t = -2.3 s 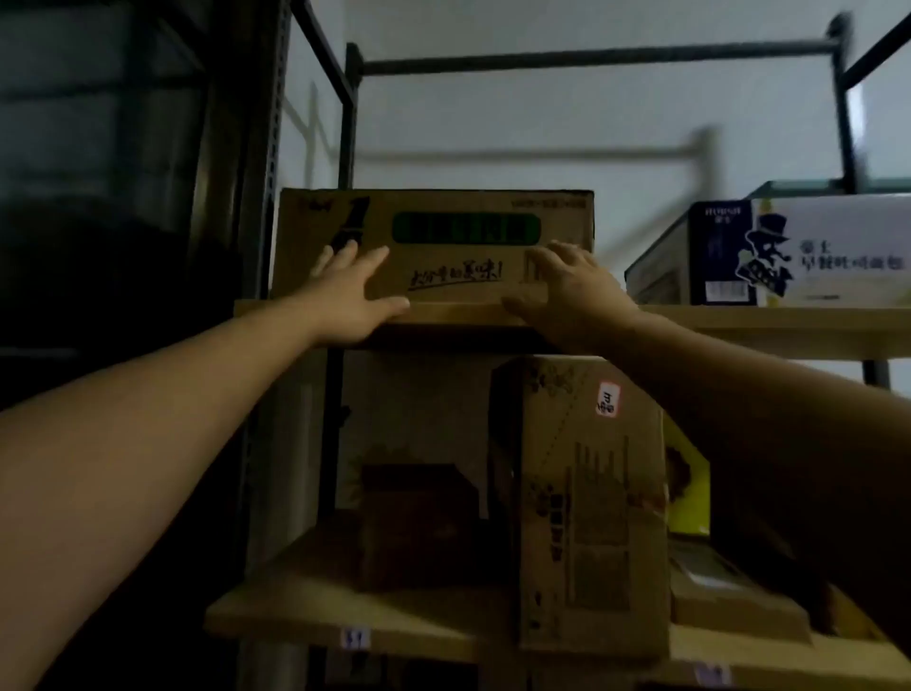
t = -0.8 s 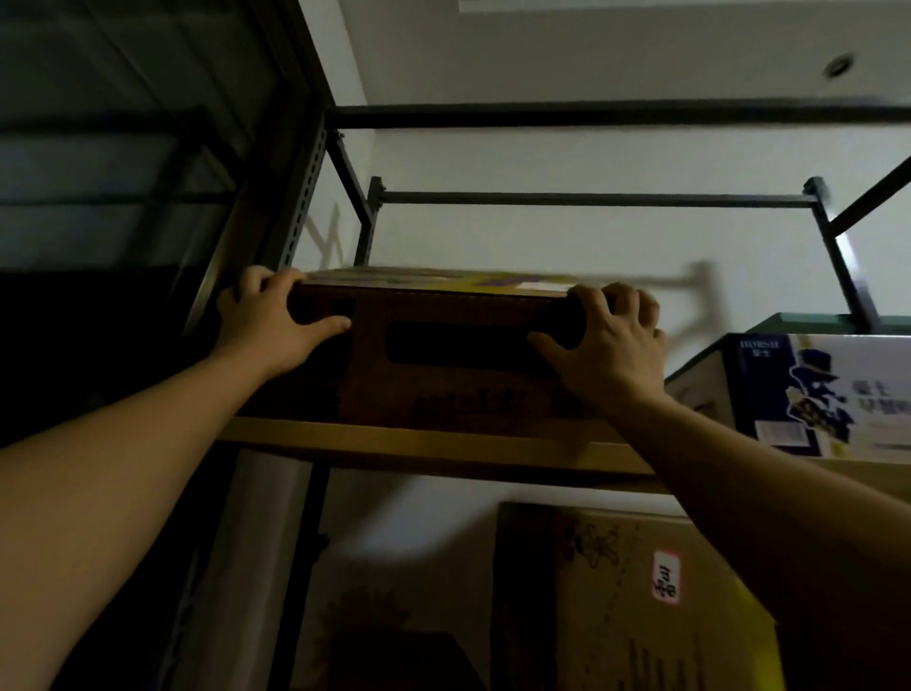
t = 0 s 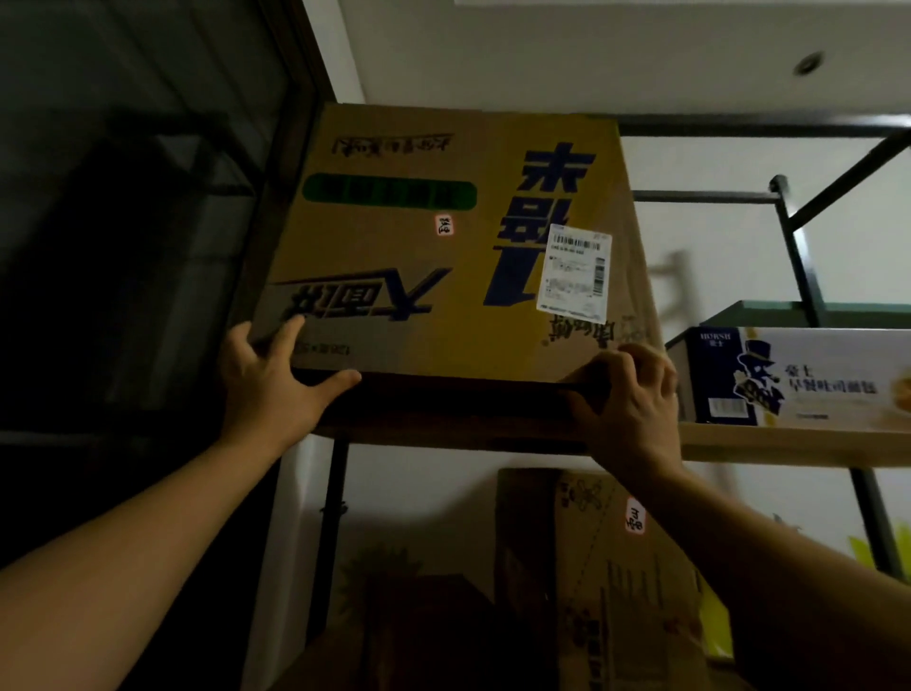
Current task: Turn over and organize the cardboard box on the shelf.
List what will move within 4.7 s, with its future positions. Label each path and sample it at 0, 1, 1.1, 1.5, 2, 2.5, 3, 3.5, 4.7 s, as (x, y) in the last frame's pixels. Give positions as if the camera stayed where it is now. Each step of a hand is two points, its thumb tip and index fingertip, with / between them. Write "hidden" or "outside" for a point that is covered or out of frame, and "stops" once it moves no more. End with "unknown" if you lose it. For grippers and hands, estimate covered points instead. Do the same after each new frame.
brown noodle carton with green stripe: (453, 271) (461, 349) stops
white and blue bread carton: (811, 379) (811, 379) (811, 379) (811, 379) (811, 379) (811, 379) (811, 379) (800, 374) outside
left hand: (352, 369)/(293, 316) (376, 310)/(342, 276) (381, 309)/(346, 276) (392, 319)/(359, 287) (506, 356)/(478, 304) (782, 384)/(731, 326) (778, 375)/(739, 321) (779, 354)/(722, 317) (831, 410)/(812, 363)
right hand: (562, 395)/(594, 358) (553, 316)/(578, 283) (546, 318)/(572, 285) (533, 334)/(559, 298) (590, 373)/(611, 329) (856, 395)/(861, 343) (896, 381)/outside (898, 355)/outside outside

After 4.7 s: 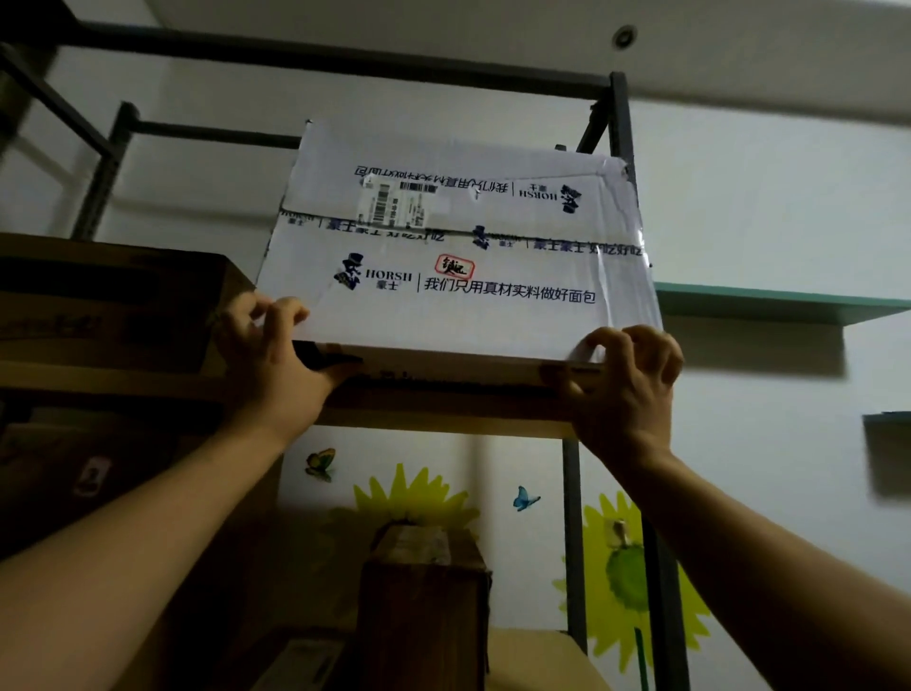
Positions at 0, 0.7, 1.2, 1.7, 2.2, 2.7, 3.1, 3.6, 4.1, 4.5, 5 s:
white and blue bread carton: (458, 256) (451, 337) stops
brown box with yellow tape: (424, 613) (424, 613) (424, 613) (421, 653) (434, 583) (455, 586) (479, 581) (460, 613) (491, 626) (490, 669) (479, 663)
flat brown box with white label: (296, 665) (296, 665) (296, 665) (296, 665) (296, 665) (296, 665) (296, 665) (296, 665) (296, 665) (296, 665) outside
left hand: (353, 363)/(301, 308) (383, 314)/(344, 265) (417, 372)/(389, 316) (426, 586)/(414, 548) (402, 689)/(359, 589) (407, 634)/(426, 590) (440, 648)/(397, 631) outside/(353, 641) (439, 632)/(423, 582) (459, 632)/(447, 583) (272, 689)/(255, 662)
right hand: (550, 370)/(588, 343) (514, 318)/(542, 284) (471, 369)/(495, 322) (435, 593)/(448, 548) outside outside/(515, 624) outside/(544, 611) outside/(502, 688) (549, 629)/(577, 584) (544, 635)/(565, 599) outside/(318, 666)

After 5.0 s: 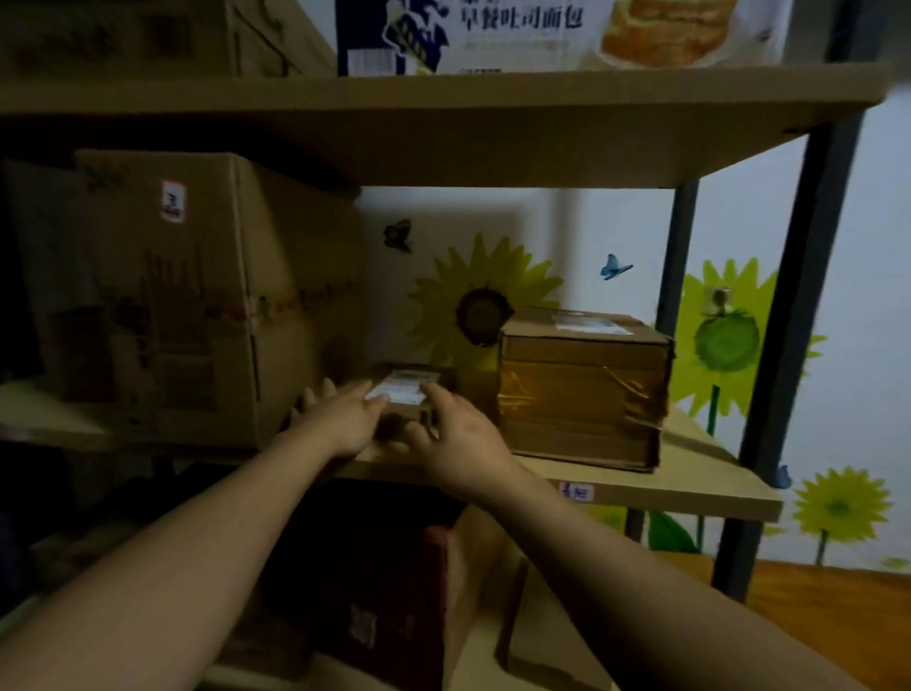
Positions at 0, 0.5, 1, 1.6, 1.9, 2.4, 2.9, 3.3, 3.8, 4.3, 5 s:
flat brown box with white label: (401, 399) (349, 372) (334, 360) (377, 398) (377, 406) (353, 409) stops
large printed brown drink carton: (221, 299) (221, 299) (221, 299) (221, 299) (221, 299) (221, 299) (251, 314) (230, 323) (131, 359) (50, 403) outside
left hand: (384, 392)/(368, 377) (352, 408)/(338, 365) (323, 453)/(284, 380) (358, 410)/(365, 393) (358, 416)/(363, 377) (149, 228)/(144, 172) (143, 199)/(119, 145) (85, 190)/(71, 130) outside outside outside
right hand: (403, 421)/(419, 374) (383, 428)/(385, 420) (398, 464)/(407, 411) (409, 412)/(428, 392) (400, 414)/(428, 381) (210, 285)/(256, 213) (151, 180)/(205, 138) (93, 171)/(157, 119) outside outside outside

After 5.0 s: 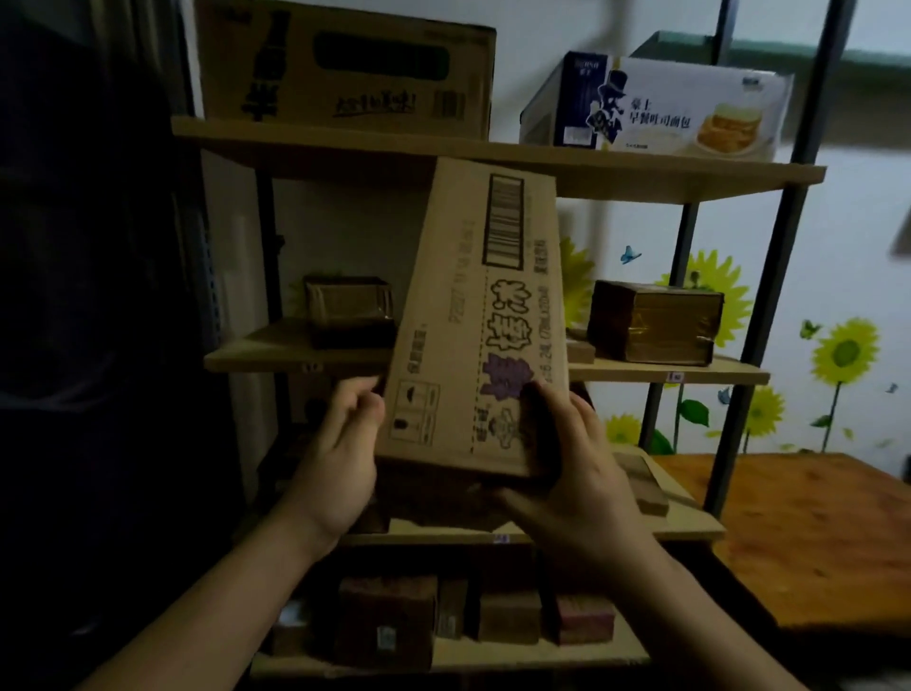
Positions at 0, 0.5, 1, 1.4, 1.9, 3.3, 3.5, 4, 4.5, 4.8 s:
large printed brown drink carton: (473, 335) (494, 335) (496, 332) (515, 327) (517, 331) (536, 347) (621, 374) outside outside outside
left hand: (369, 385)/(399, 381) (422, 365)/(439, 340) (435, 380)/(427, 347) (480, 358)/(463, 321) (452, 352)/(409, 341) (464, 458)/(396, 399) (539, 499)/(468, 426) outside/(873, 555) outside outside
right hand: (483, 493)/(526, 369) (545, 469)/(577, 360) (585, 421)/(618, 329) (572, 380)/(622, 308) (593, 351)/(635, 303) (624, 460)/(656, 402) (731, 522)/(766, 456) outside outside outside

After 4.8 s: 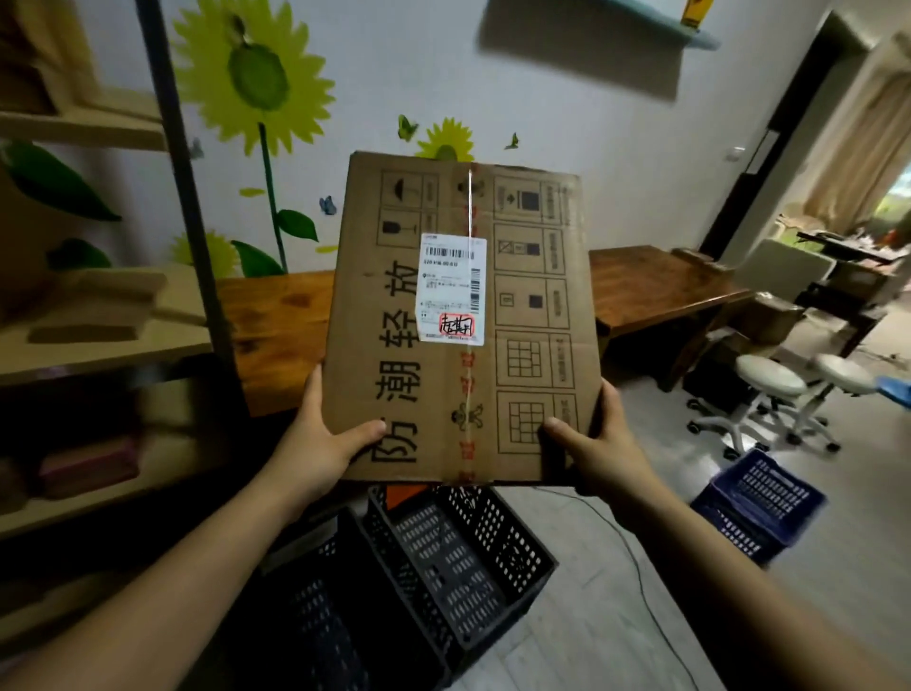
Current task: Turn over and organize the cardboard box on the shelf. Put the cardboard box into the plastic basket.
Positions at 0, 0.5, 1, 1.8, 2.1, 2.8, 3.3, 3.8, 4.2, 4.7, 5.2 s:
large printed brown drink carton: (463, 321) (471, 335) (515, 424) (483, 526) (477, 543) (464, 548) (465, 547) (476, 537) (476, 537) hidden hidden
left hand: (388, 421)/(329, 353) (448, 402)/(398, 366) (524, 487)/(478, 460) (477, 551)/(435, 550) (468, 557)/(436, 556) (478, 588)/(447, 573) (480, 576)/(453, 560) (481, 522)/(439, 504) (399, 507)/(327, 477) outside unknown
right hand: (550, 421)/(580, 373) (543, 381)/(552, 350) (579, 448)/(574, 425) (520, 514)/(518, 498) (511, 526)/(509, 517) (503, 556)/(499, 541) (494, 584)/(488, 560) (501, 505)/(486, 476) (439, 465)/(416, 426) (144, 426)/(101, 359) outside

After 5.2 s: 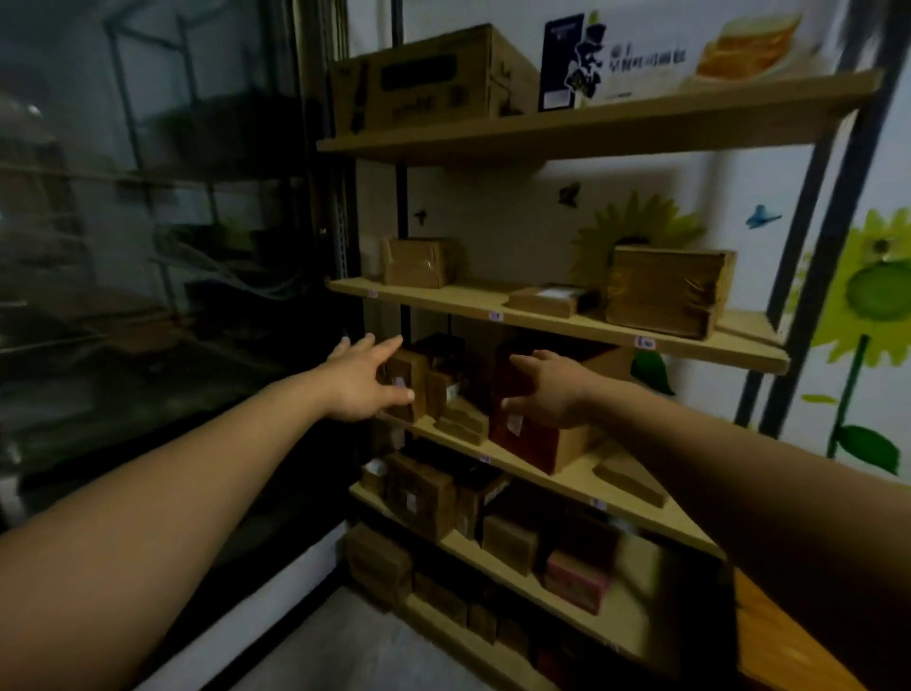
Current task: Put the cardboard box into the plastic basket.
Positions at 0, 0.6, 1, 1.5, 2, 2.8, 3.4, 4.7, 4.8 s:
small square brown box: (417, 262) (417, 262) (417, 262) (414, 259) (408, 246) (400, 244) (402, 266) (403, 246) (404, 249)
left hand: (415, 389)/(402, 329) (355, 278)/(354, 238) (395, 263)/(393, 234) (398, 233)/(402, 240) (384, 259)/(385, 242) (373, 226)/(379, 227) (379, 246)/(381, 246) (382, 264)/(381, 239) (382, 268)/(381, 242)
right hand: (504, 398)/(509, 349) (427, 295)/(434, 252) (427, 266)/(437, 239) (414, 243)/(432, 241) (404, 261)/(424, 242) (408, 232)/(423, 239) (400, 258)/(425, 233) (394, 266)/(408, 251) (393, 269)/(409, 254)

